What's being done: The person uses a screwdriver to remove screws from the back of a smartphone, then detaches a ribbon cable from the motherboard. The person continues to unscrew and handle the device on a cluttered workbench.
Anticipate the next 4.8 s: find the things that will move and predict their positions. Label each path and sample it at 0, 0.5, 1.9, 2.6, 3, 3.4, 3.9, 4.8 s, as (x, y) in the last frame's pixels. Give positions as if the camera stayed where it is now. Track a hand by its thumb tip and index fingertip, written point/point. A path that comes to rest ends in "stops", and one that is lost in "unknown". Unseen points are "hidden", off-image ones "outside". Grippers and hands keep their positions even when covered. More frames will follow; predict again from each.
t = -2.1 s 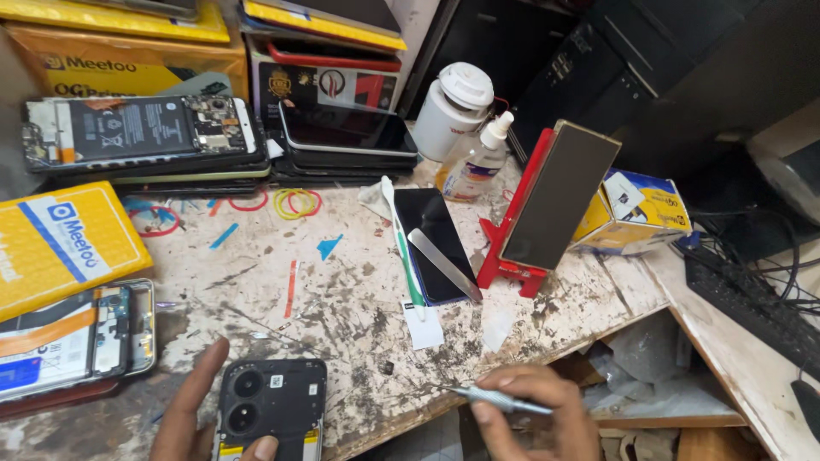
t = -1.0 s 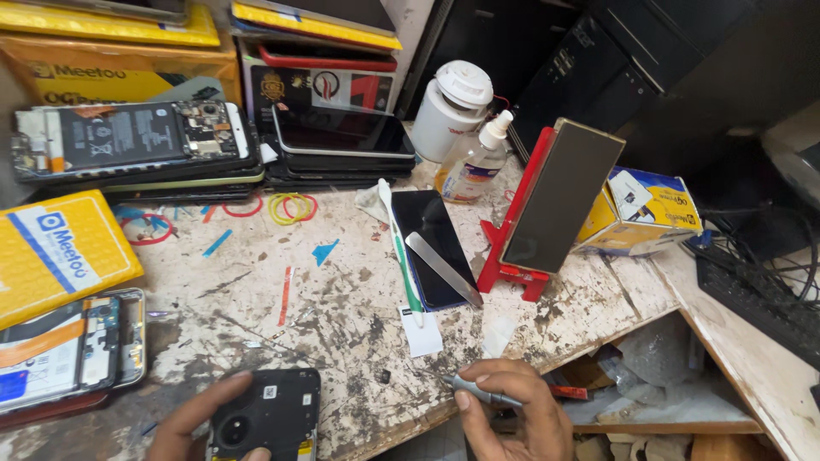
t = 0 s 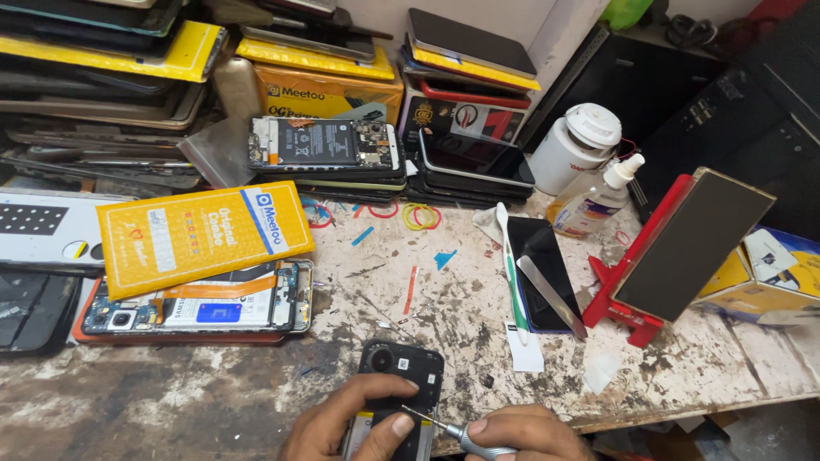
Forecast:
black smartphone with back cover removed: (397, 402) (396, 402) (396, 402) (402, 397) (403, 400) (399, 399) (392, 392) (386, 390)
small silver precision screwdriver: (463, 437) (463, 440) (504, 406) (483, 386) (480, 378) (468, 372) (449, 363) (474, 404)
left hand: (403, 420)/(404, 394) (399, 415)/(402, 407) (392, 412)/(400, 402) (403, 418)/(407, 407) (402, 421)/(407, 408) (394, 416)/(400, 402) (391, 412)/(396, 402) (381, 401)/(389, 396)
right hand: outside/(507, 450) outside/(498, 452) (502, 415)/(537, 417) (483, 403)/(509, 400) (493, 406)/(481, 367) (487, 407)/(471, 380) (478, 393)/(463, 360) (468, 405)/(489, 380)

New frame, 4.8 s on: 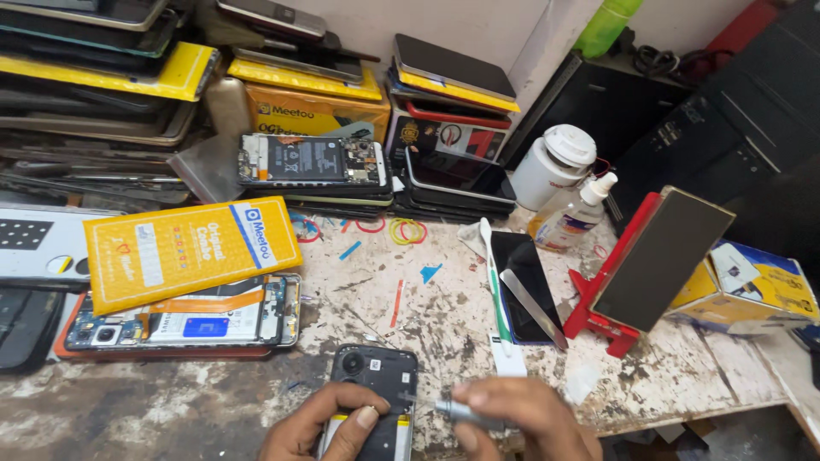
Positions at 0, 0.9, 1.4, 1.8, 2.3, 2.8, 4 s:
small silver precision screwdriver: (459, 411) (433, 430) (429, 428) (433, 430) (421, 433) (424, 434) (441, 391)
left hand: (368, 414)/(376, 408) (372, 416)/(377, 414) (373, 421)/(377, 416) (366, 416)/(371, 416) (363, 417)/(367, 415) (365, 418)/(371, 416) (383, 422)/(352, 333)
right hand: (453, 413)/(473, 388) (442, 448)/(460, 429) (439, 444)/(454, 426) (448, 451)/(466, 435) (441, 455)/(453, 436) (434, 451)/(455, 434) (445, 413)/(466, 400)

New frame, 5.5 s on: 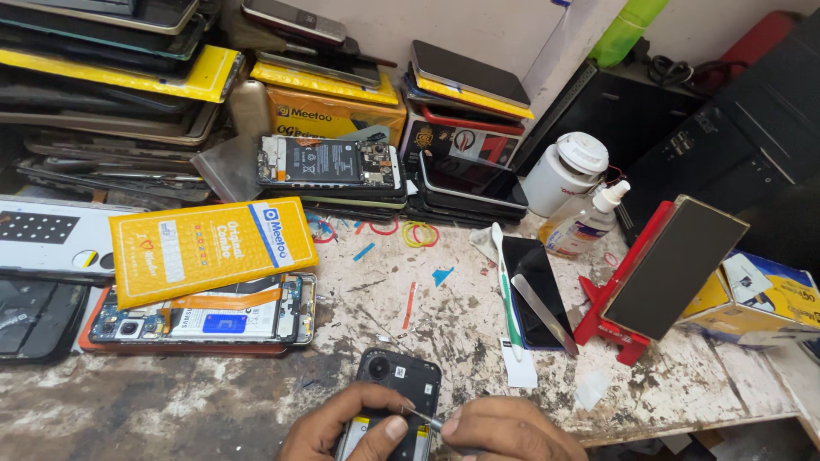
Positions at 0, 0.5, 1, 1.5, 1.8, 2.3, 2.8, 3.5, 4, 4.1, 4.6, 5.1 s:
black smartphone with back cover removed: (393, 405) (393, 404) (393, 406) (398, 406) (399, 405) (400, 405) (400, 404) (397, 405) (393, 409) (392, 409) (360, 407) (354, 408)
small silver precision screwdriver: (437, 424) (432, 428) (438, 422) (440, 382) (434, 380) hidden hidden hidden hidden hidden (574, 421) (564, 425)
left hand: (394, 422)/(401, 406) (389, 416)/(395, 411) (385, 414)/(389, 382) (395, 422)/(370, 342) (399, 418)/(373, 347) (403, 420)/(375, 349) (407, 421)/(374, 349) (401, 426)/(372, 347) (390, 428)/(364, 343) (388, 424)/(358, 342) (358, 421)/(323, 347) (350, 425)/(324, 368)
right hand: outside/(471, 452) outside/(471, 454) (464, 454)/(482, 449) (451, 409)/(469, 400) (454, 416)/(462, 407) (457, 426)/(452, 406) (464, 414)/(445, 370) (458, 396)/(448, 364) (437, 398)/(424, 366) (450, 389)/(446, 360) (565, 419)/(572, 397) (551, 422)/(557, 407)

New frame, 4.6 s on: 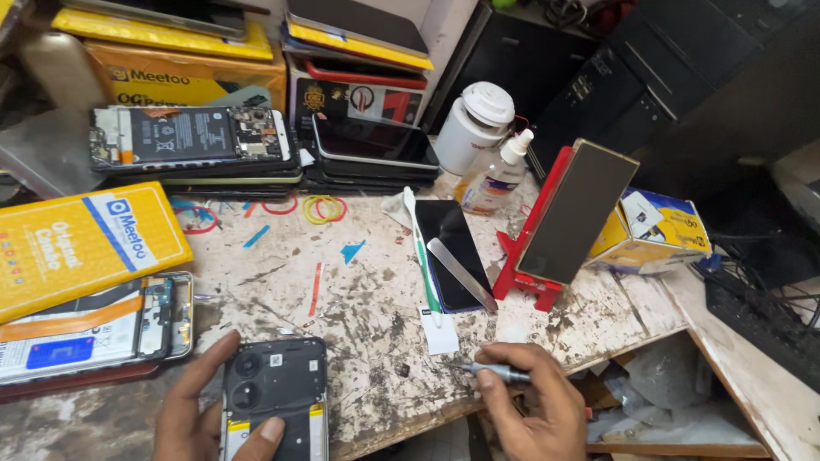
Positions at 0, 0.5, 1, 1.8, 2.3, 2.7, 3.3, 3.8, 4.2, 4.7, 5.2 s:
black smartphone with back cover removed: (275, 401) (274, 402) (306, 399) (308, 399) (315, 398) (322, 396) (319, 397) (318, 399) (312, 402) (306, 410) (288, 410)
small silver precision screwdriver: (493, 371) (484, 378) (406, 407) (386, 415) (351, 384) (321, 381) (296, 384) (319, 376) hidden hidden hidden
left hand: (275, 416)/(225, 345) (270, 420)/(233, 367) (310, 423)/(315, 391) (317, 421)/(320, 400) (306, 419)/(263, 319) (318, 423)/(273, 319) (321, 427)/(281, 321) (322, 425)/(280, 329) (316, 424)/(275, 332) (309, 420)/(261, 335) (301, 426)/(256, 348)
right hand: (485, 372)/(490, 349) (472, 377)/(476, 362) (415, 399)/(432, 387) (401, 415)/(414, 401) (368, 389)/(373, 373) (336, 388)/(336, 376) (335, 416)/(314, 389) (334, 402)/(314, 351) (323, 396)/(303, 363) (311, 415)/(292, 393) (290, 421)/(272, 388)

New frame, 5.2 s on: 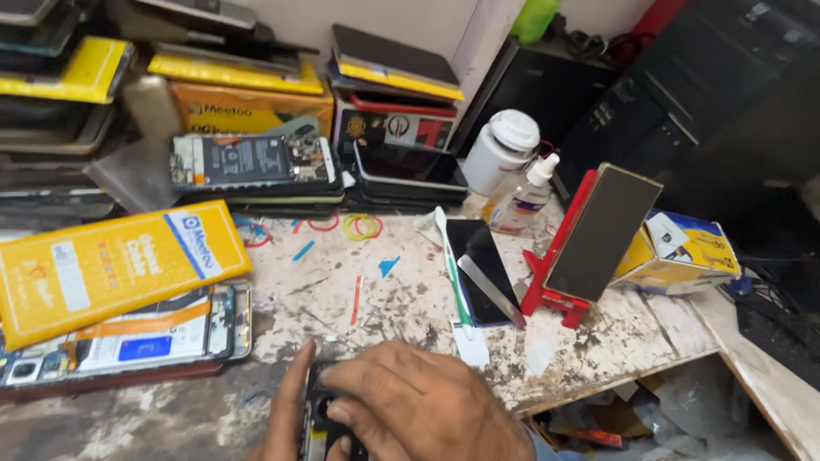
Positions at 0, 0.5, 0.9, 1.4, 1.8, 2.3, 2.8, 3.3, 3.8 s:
black smartphone with back cover removed: (327, 415) (321, 408) (307, 410) (317, 407) (342, 398) stops
small silver precision screwdriver: hidden (490, 390) (515, 401) (516, 402) (420, 406) (421, 413) (412, 423) (413, 428) (440, 394)
left hand: (338, 432)/(298, 355) (321, 437)/(278, 361) (304, 444)/(282, 383) (319, 434)/(314, 404) (353, 424)/(357, 392) (347, 411)/(350, 404) (348, 416)/(349, 407) (348, 418)/(353, 406) (353, 425)/(354, 411)
right hand: (346, 414)/(335, 381) (479, 390)/(491, 377) (508, 402)/(514, 389) (506, 398)/(515, 386) (430, 406)/(448, 393) (426, 412)/(447, 399) (423, 434)/(439, 415) (429, 434)/(438, 426) (451, 400)/(465, 392)

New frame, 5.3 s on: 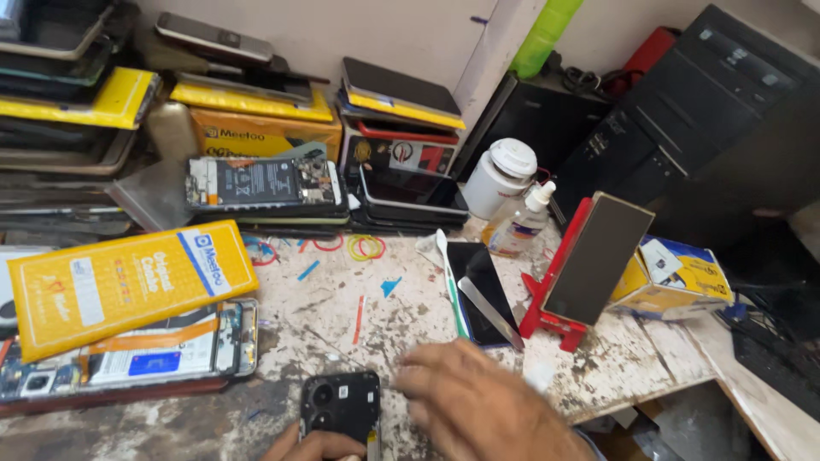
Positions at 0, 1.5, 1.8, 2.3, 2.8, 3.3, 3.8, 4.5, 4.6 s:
small silver precision screwdriver: hidden (397, 383) (409, 378) (428, 370) (390, 440) (387, 444) (394, 443) (382, 430) (384, 431)
left hand: (354, 457)/(353, 444) (354, 449)/(351, 441) (347, 451)/(349, 439) (340, 446)/(343, 434) (340, 439)/(343, 429) (342, 437)/(347, 427) (344, 438)/(349, 402) (351, 442)/(293, 348) (351, 443)/(296, 344)
right hand: (420, 402)/(412, 373) (409, 400)/(405, 381) (410, 403)/(405, 378) (425, 391)/(420, 360) outside/(405, 442) outside/(403, 455) outside/(412, 449) (401, 452)/(397, 439) (402, 456)/(393, 438)

